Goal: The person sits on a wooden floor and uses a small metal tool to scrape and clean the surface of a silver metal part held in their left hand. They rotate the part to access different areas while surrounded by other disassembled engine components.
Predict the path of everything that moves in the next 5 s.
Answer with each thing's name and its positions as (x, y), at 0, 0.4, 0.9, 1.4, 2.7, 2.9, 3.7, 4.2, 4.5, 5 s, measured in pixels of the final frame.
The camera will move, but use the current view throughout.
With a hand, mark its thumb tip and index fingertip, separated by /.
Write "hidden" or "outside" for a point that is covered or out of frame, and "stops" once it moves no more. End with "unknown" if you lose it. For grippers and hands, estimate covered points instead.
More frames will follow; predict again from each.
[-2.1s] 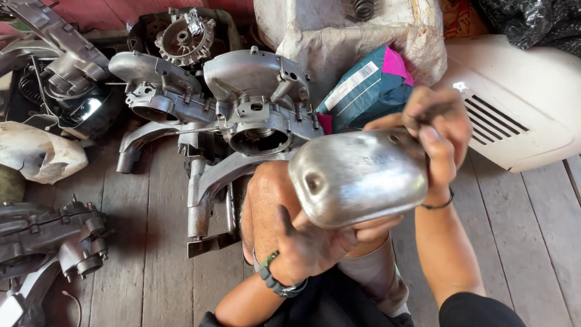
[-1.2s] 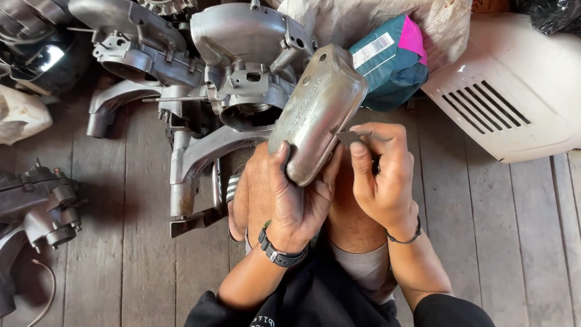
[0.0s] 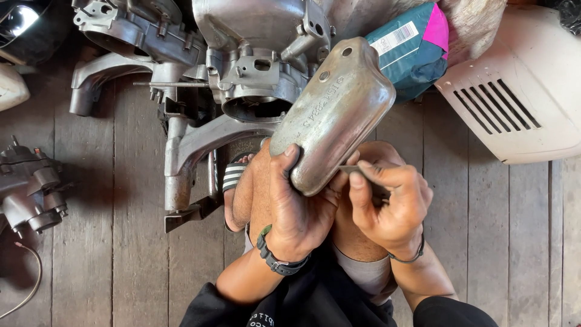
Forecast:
silver metal engine cover: (333, 115) (337, 116) (338, 118) (337, 117) (348, 123) (348, 121) (342, 118) (345, 119) (340, 119) (337, 117)
small flat gray scraping piece: (354, 170) (354, 173) (354, 177) (354, 174) (354, 166) (350, 170) (349, 159) (351, 162) (354, 161) (351, 171)
left hand: (287, 140)/(326, 140) (292, 142)/(328, 145) (288, 145)/(327, 147) (289, 144)/(328, 143) (298, 158)/(332, 148) (295, 152)/(334, 141) (293, 154)/(330, 144) (293, 155)/(331, 144) (291, 156)/(326, 144) (288, 160)/(319, 149)
right hand: (353, 168)/(360, 161) (355, 170)/(361, 164) (359, 177)/(367, 171) (359, 174)/(369, 170) (361, 170)/(366, 168) (349, 178)/(361, 168) (355, 169)/(360, 163) (354, 167)/(358, 162) (359, 168)/(362, 158) (357, 177)/(364, 173)

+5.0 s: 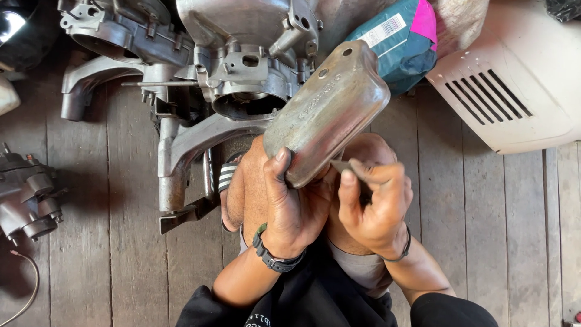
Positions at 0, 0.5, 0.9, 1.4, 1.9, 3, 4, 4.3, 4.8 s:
small flat gray scraping piece: (343, 166) (339, 171) (340, 169) (341, 166) (347, 161) (341, 160) (326, 171) (332, 164) (329, 167)
right hand: (349, 172)/(356, 168) (345, 173)/(350, 169) (347, 173)/(351, 168) (350, 170)/(354, 166) (350, 161)/(352, 156) (345, 165)/(351, 163) (329, 179)/(337, 171) (334, 167)/(339, 160) (338, 174)/(343, 169)

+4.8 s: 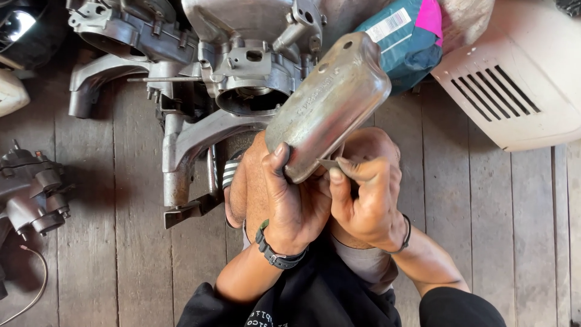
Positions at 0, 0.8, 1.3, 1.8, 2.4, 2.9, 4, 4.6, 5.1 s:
small flat gray scraping piece: (331, 164) (337, 164) (328, 173) (334, 161) (327, 169) (336, 162) (340, 153) (323, 166) (335, 158)
right hand: (340, 171)/(345, 167) (338, 172)/(346, 163) (332, 179)/(340, 174) (341, 164)/(348, 160) (332, 176)/(341, 173) (342, 169)/(348, 163) (338, 158)/(344, 150) (329, 167)/(336, 165) (337, 160)/(349, 162)

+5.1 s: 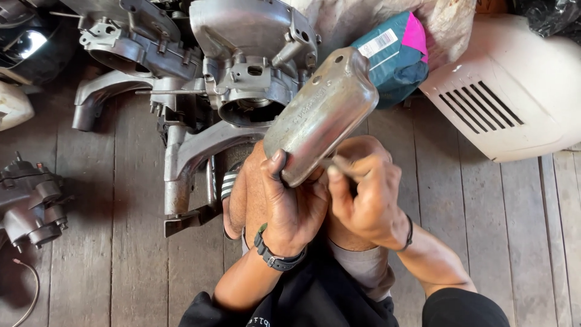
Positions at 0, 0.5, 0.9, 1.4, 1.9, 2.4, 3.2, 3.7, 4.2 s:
small flat gray scraping piece: (330, 163) (335, 159) (331, 164) (328, 167) (324, 168) (331, 163) (323, 180) (332, 169) (329, 172)
left hand: (279, 157)/(304, 152) (281, 155)/(311, 147) (281, 158)/(307, 147) (280, 156)/(309, 146) (276, 149)/(309, 141) (281, 157)/(309, 144) (281, 153)/(314, 137) (281, 159)/(305, 139) (279, 153)/(307, 137)
right hand: (332, 165)/(343, 168) (337, 158)/(342, 157) (331, 167)/(340, 161) (326, 171)/(333, 162) (327, 178)/(336, 169) (333, 169)/(341, 164) (323, 185)/(331, 182) (339, 173)/(344, 170) (334, 177)/(340, 173)

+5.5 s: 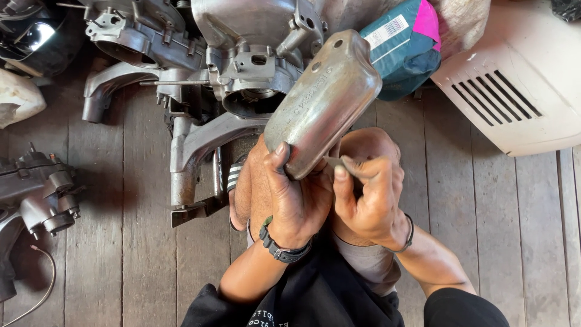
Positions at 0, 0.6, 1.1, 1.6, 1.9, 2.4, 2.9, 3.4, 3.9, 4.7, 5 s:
small flat gray scraping piece: (336, 163) (333, 163) (335, 158) (333, 161) (336, 159) (343, 147) (331, 158) (325, 165) (340, 146) (333, 156) (341, 145)
left hand: (282, 147)/(307, 140) (282, 150)/(309, 141) (280, 151)/(305, 143) (282, 150)/(311, 140) (282, 151)/(312, 141) (281, 147)/(311, 138) (282, 146)/(313, 139) (277, 140)/(313, 129) (280, 147)/(308, 140) stops
right hand: (341, 170)/(347, 164) (334, 168)/(343, 162) (341, 165)/(347, 159) (339, 163)/(343, 159) (338, 160)/(343, 156) (336, 151)/(343, 142) (328, 161)/(336, 153) (330, 171)/(339, 166) (339, 152)/(347, 144) (338, 159)/(343, 156) (343, 156)/(352, 147)

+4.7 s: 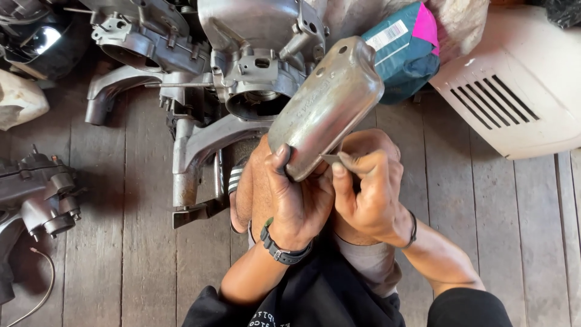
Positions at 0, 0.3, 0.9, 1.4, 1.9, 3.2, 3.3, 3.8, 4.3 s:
silver metal engine cover: (327, 107) (324, 106) (327, 110) (328, 108) (325, 108) (320, 109) (320, 109) (315, 101) (315, 129)
small flat gray scraping piece: (333, 159) (342, 148) (336, 163) (334, 161) (339, 157) (339, 157) (333, 165) (344, 144) (357, 182)
left hand: (282, 147)/(313, 139) (282, 149)/(310, 141) (284, 151)/(310, 144) (283, 148)/(311, 142) (282, 152)/(310, 146) (276, 157)/(308, 145) (271, 158)/(302, 144) (266, 148)/(303, 134) (271, 186)/(303, 146)
right hand: (339, 162)/(343, 159) (343, 159)/(352, 150) (341, 165)/(345, 162) (338, 166)/(345, 163) (347, 162)/(352, 160) (334, 161)/(355, 158) (328, 165)/(347, 161) (339, 149)/(348, 141) (349, 179)/(372, 174)

